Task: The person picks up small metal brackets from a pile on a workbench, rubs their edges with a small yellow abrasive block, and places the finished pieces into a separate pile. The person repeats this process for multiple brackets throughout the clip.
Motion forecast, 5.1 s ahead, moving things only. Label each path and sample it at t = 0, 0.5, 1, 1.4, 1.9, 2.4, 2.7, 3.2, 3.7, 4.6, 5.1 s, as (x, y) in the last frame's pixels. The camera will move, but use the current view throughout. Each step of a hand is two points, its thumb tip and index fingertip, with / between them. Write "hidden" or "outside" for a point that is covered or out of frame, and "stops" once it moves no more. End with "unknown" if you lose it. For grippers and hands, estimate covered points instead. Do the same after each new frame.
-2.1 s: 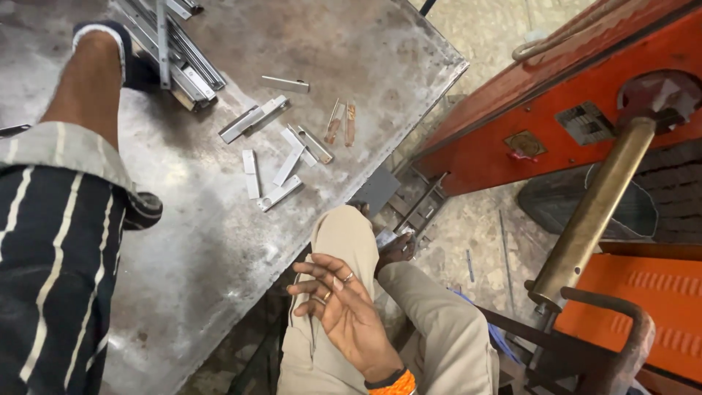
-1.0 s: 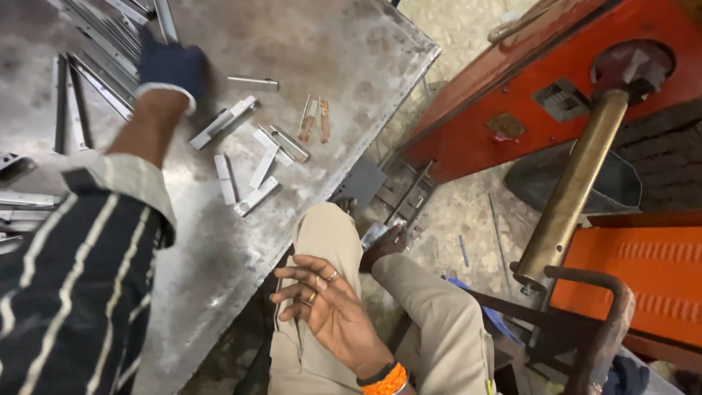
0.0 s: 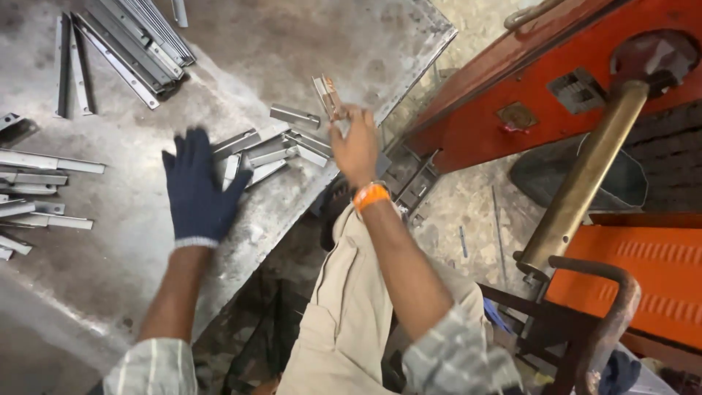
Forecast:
short metal bracket: (230, 172) (227, 185) (228, 181) (228, 178) (223, 159) (205, 173) (206, 175) (402, 311) (453, 378) outside outside
navy work glove: (201, 189) (207, 211) (219, 195) (207, 221) (192, 185) (161, 187) (153, 186) (309, 319) (340, 333) outside outside
small copper strips: (327, 99) (357, 60) (362, 67) (362, 67) (362, 67) (362, 67) (362, 67) (362, 67) (362, 67) (362, 67) hidden
bunch of short metal brackets: (274, 148) (271, 158) (258, 156) (269, 155) (269, 155) (269, 155) (269, 155) (269, 155) (269, 155) (269, 155) hidden
left hand: (249, 166)/(204, 129) (266, 206)/(212, 151) (277, 189)/(221, 137) (243, 191)/(223, 191) (224, 168)/(204, 178) (188, 167)/(176, 177) (197, 179)/(178, 188) (355, 302)/(353, 301) (356, 277)/(393, 314) outside outside
right hand: (331, 130)/(339, 110) (344, 92)/(361, 76) (263, 158)/(282, 122) (334, 221)/(330, 206) (428, 345)/(417, 329) (418, 353)/(407, 336) (410, 353)/(398, 336) (406, 343)/(401, 310) (456, 367)/(435, 343) outside outside

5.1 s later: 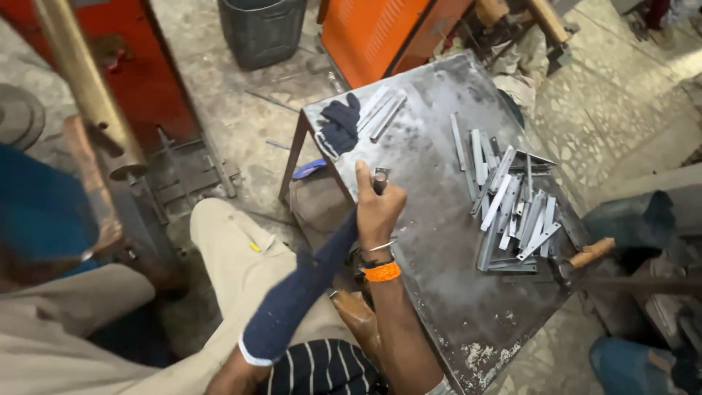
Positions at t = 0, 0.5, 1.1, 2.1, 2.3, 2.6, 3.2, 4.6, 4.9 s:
navy work glove: (296, 294) (389, 237) (296, 196) (357, 129) stops
pile of long metal strips: (513, 208) (513, 208) (513, 208) (501, 199) (488, 208) (478, 208) (445, 193) (423, 200) (429, 198)
small bunch of metal strips: (381, 112) (381, 112) (387, 111) (478, 176) stops
right hand: (354, 166)/(366, 198) (428, 164)/(419, 190) (385, 117)/(392, 129) (487, 210)/(493, 215) (539, 220)/(547, 224) (525, 212)/(543, 216) (487, 200)/(498, 194) (491, 201)/(495, 206) (467, 166)/(471, 165)

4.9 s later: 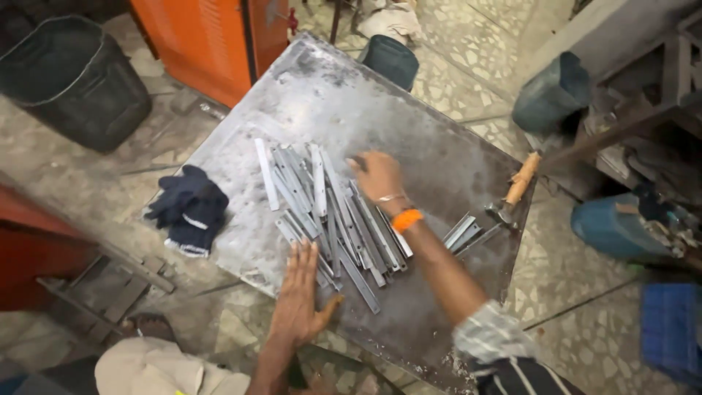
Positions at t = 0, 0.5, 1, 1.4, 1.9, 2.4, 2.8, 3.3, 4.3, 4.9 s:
long metal channel strip: (267, 173) (267, 173) (267, 173) (255, 252) outside outside outside (211, 386) outside outside
pile of long metal strips: (335, 217) (342, 208) (348, 228) stops
left hand: (341, 297)/(311, 245) (360, 330)/(338, 276) (330, 329)/(318, 293) (217, 357)/(220, 330) outside/(149, 368) outside outside outside outside outside
right hand: (353, 164)/(358, 157) (317, 194)/(302, 162) (290, 193)/(294, 189) (276, 269)/(283, 277) outside/(166, 372) outside (209, 363)/(197, 376) (232, 393)/(220, 384) outside outside

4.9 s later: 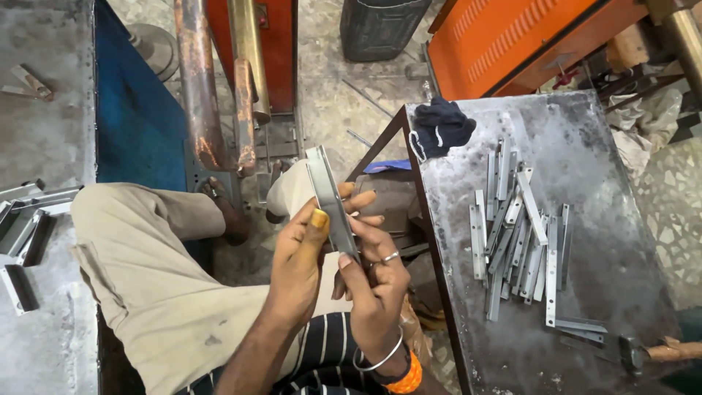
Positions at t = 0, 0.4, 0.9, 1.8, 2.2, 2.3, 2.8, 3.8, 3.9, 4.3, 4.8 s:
short metal bracket: (321, 181) (324, 181) (330, 181) (344, 186) (347, 185) (349, 185) (343, 188) (336, 187) (335, 186) stops
long metal channel strip: (336, 214) (337, 211) (342, 208) (353, 210) (356, 209) (357, 210) (352, 211) (345, 210) (344, 210) (339, 209) (338, 209)
left hand: (320, 212)/(352, 189) (324, 208)/(353, 190) (324, 214)/(357, 193) (338, 227)/(367, 191) (341, 227)/(374, 205) (347, 226)/(353, 178) (346, 227)/(327, 164) (340, 224)/(324, 167) (338, 222)/(323, 167) (325, 210)/(317, 166) (327, 210)/(318, 166)
right hand: (347, 255)/(352, 224) (345, 251)/(349, 221) (348, 246)/(354, 222) (359, 250)/(365, 229) (362, 249)/(368, 227) (363, 249)/(369, 227) (358, 252)/(364, 227) (353, 249)/(359, 226) (353, 250)/(359, 226) (348, 253)/(353, 225) (348, 254)/(353, 225)

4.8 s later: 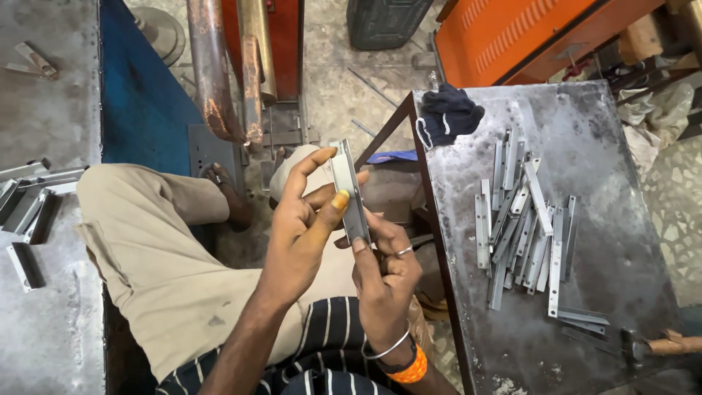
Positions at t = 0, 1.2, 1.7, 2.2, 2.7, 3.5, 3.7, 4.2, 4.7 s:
short metal bracket: (342, 172) (335, 173) (337, 174) (341, 185) (256, 178) (228, 147) (217, 135) (165, 48) (185, 93)
long metal channel strip: (350, 196) (344, 197) (346, 198) (350, 208) (275, 208) (241, 170) (232, 175) (188, 98) (206, 149)
left hand: (339, 197)/(331, 153) (337, 200)/(326, 157) (340, 201)/(327, 156) (345, 216)/(332, 159) (288, 210)/(240, 142) (256, 169)/(206, 119) (251, 168)/(213, 126) (240, 171)/(220, 132) (255, 222)/(225, 176)
right hand: (358, 243)/(364, 214) (354, 245)/(360, 215) (353, 240)/(360, 211) (357, 248)/(363, 222) (315, 248)/(320, 221) (281, 222)/(287, 190) (274, 238)/(281, 182) (250, 176)/(257, 129) (261, 219)/(271, 180)

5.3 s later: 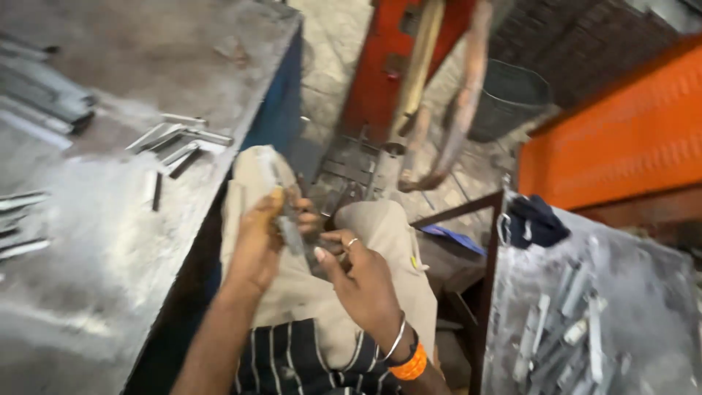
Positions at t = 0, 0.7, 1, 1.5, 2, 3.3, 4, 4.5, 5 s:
short metal bracket: (271, 176) (7, 270) (7, 270) hidden hidden hidden hidden hidden hidden
short metal bracket: (152, 190) (145, 181) (169, 164) (342, 227) (412, 263) (470, 288) (401, 242) (440, 254) (448, 244)
long metal channel strip: (282, 206) (19, 281) (19, 281) hidden hidden hidden hidden hidden hidden
long metal channel strip: (525, 342) (525, 342) (525, 342) (525, 342) (525, 342) (548, 317) (408, 256) (430, 258) (429, 257)
left hand: (272, 195)/(292, 197) (148, 201)/(134, 198) (175, 185)/(170, 188) (348, 241)/(344, 215) (414, 272)/(415, 263) (472, 279)/(469, 276) (395, 239)/(405, 228) (435, 249)/(448, 245) (443, 252)/(455, 249)
right hand: (319, 254)/(325, 235) (286, 263)/(287, 250) (274, 248)/(275, 235) (349, 227)/(347, 234) (463, 274)/(458, 279) (580, 299)/(584, 304) (437, 296)/(442, 280) (443, 301)/(454, 261) (440, 307)/(449, 263)

